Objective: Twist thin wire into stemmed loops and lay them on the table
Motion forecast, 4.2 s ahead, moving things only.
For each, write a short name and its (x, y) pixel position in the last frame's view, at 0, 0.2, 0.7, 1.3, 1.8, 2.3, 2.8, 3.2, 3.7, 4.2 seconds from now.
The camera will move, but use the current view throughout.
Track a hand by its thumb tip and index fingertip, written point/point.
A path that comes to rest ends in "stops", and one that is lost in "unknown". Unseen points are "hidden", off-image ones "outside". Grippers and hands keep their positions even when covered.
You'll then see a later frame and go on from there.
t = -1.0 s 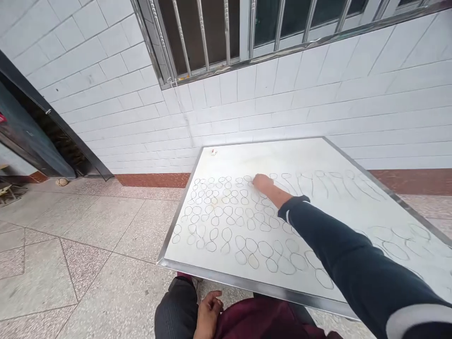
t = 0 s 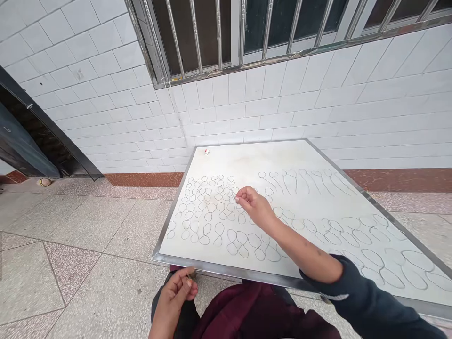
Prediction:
thin wire piece: (235, 199) (227, 235) (225, 273) (230, 293) (234, 295) (236, 310) (230, 305) (234, 306) (240, 293) (229, 291)
right hand: (237, 197)/(238, 199) (229, 232)/(232, 234) (229, 270)/(231, 270) (234, 288)/(231, 291) (244, 287)/(241, 292) (251, 301)/(245, 289) (246, 313)/(235, 306) (257, 314)/(245, 317) (276, 304)/(260, 296) (238, 298)/(235, 307)

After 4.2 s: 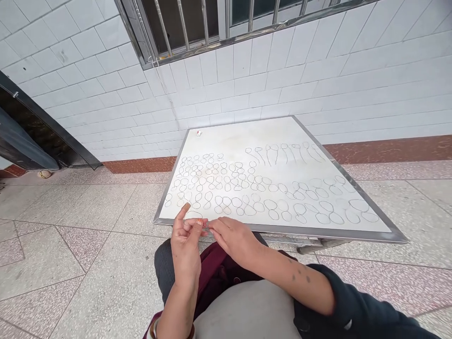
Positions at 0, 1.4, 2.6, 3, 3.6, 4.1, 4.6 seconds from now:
thin wire piece: (208, 225) (215, 234) (228, 256) (224, 257) (226, 254) (221, 255) (217, 255)
left hand: (201, 220)/(188, 206) (208, 226)/(194, 206) (218, 229)/(217, 215) (222, 232)/(219, 214) (224, 232)/(217, 214) (221, 232)/(214, 214) (219, 230)/(211, 213)
right hand: (215, 229)/(213, 236) (232, 241)/(217, 240) (226, 231)/(225, 234) (225, 233)/(223, 234) (228, 229)/(226, 228) (225, 230)/(224, 231) (223, 232)/(223, 229)

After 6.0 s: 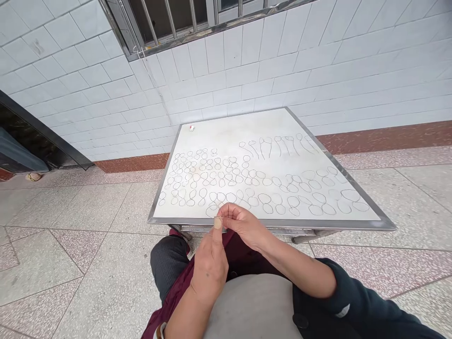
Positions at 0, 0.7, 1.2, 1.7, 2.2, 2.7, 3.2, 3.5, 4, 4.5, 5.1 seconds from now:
thin wire piece: (215, 235) (215, 239) (208, 242) (207, 239) (204, 232) (203, 234) (204, 238) (202, 251) (210, 232) (209, 234) (206, 242)
left hand: (217, 242)/(217, 222) (211, 227)/(192, 208) (204, 225)/(188, 210) (201, 224)/(186, 210) (202, 225)/(187, 209) (201, 225)/(187, 208) (201, 226)/(195, 209) (194, 224)/(183, 200) (210, 229)/(196, 206) (204, 230)/(193, 214) (205, 240)/(193, 213)
right hand: (218, 219)/(220, 218) (217, 225)/(218, 211) (214, 220)/(215, 217) (203, 229)/(207, 234) (205, 230)/(206, 235) (205, 232)/(209, 239) (209, 241)/(207, 245) (213, 245)/(212, 250) (209, 223)/(211, 224) (211, 226)/(212, 227) (207, 238)/(199, 239)

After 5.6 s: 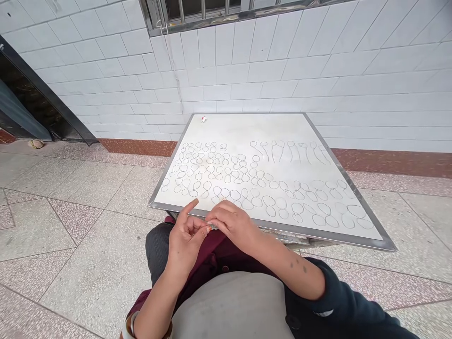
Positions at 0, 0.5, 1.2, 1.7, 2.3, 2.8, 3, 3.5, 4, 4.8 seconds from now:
left hand: (210, 225)/(197, 202) (211, 222)/(199, 204) (210, 229)/(203, 208) (211, 228)/(205, 209) (207, 224)/(199, 206) stops
right hand: (212, 219)/(208, 224) (211, 218)/(205, 223) (215, 218)/(210, 224) (212, 220)/(206, 227) (212, 214)/(207, 210) (216, 227)/(210, 219) (216, 227)/(211, 217) (215, 224)/(210, 216) (217, 216)/(214, 216) (219, 214)/(216, 215)

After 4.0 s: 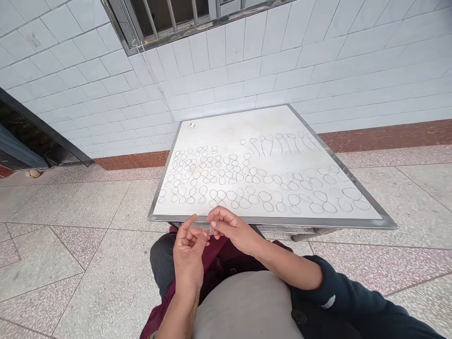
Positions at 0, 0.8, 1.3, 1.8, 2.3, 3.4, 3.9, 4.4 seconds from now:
thin wire piece: (210, 233) (212, 232) (215, 233) (218, 234) (210, 235) (203, 242) (202, 221) (204, 217)
left hand: (206, 230)/(195, 217) (207, 232)/(194, 217) (210, 232)/(197, 218) (216, 233)/(198, 215) (207, 230)/(192, 216) (201, 220)/(195, 205) (200, 207)/(190, 197) (201, 208)/(192, 199)
right hand: (211, 223)/(209, 223) (213, 221)/(211, 221) (215, 218)/(214, 223) (208, 223)/(207, 228) (206, 227)/(203, 225) (206, 213)/(202, 211) (201, 225)/(204, 223) (205, 219)/(206, 223)

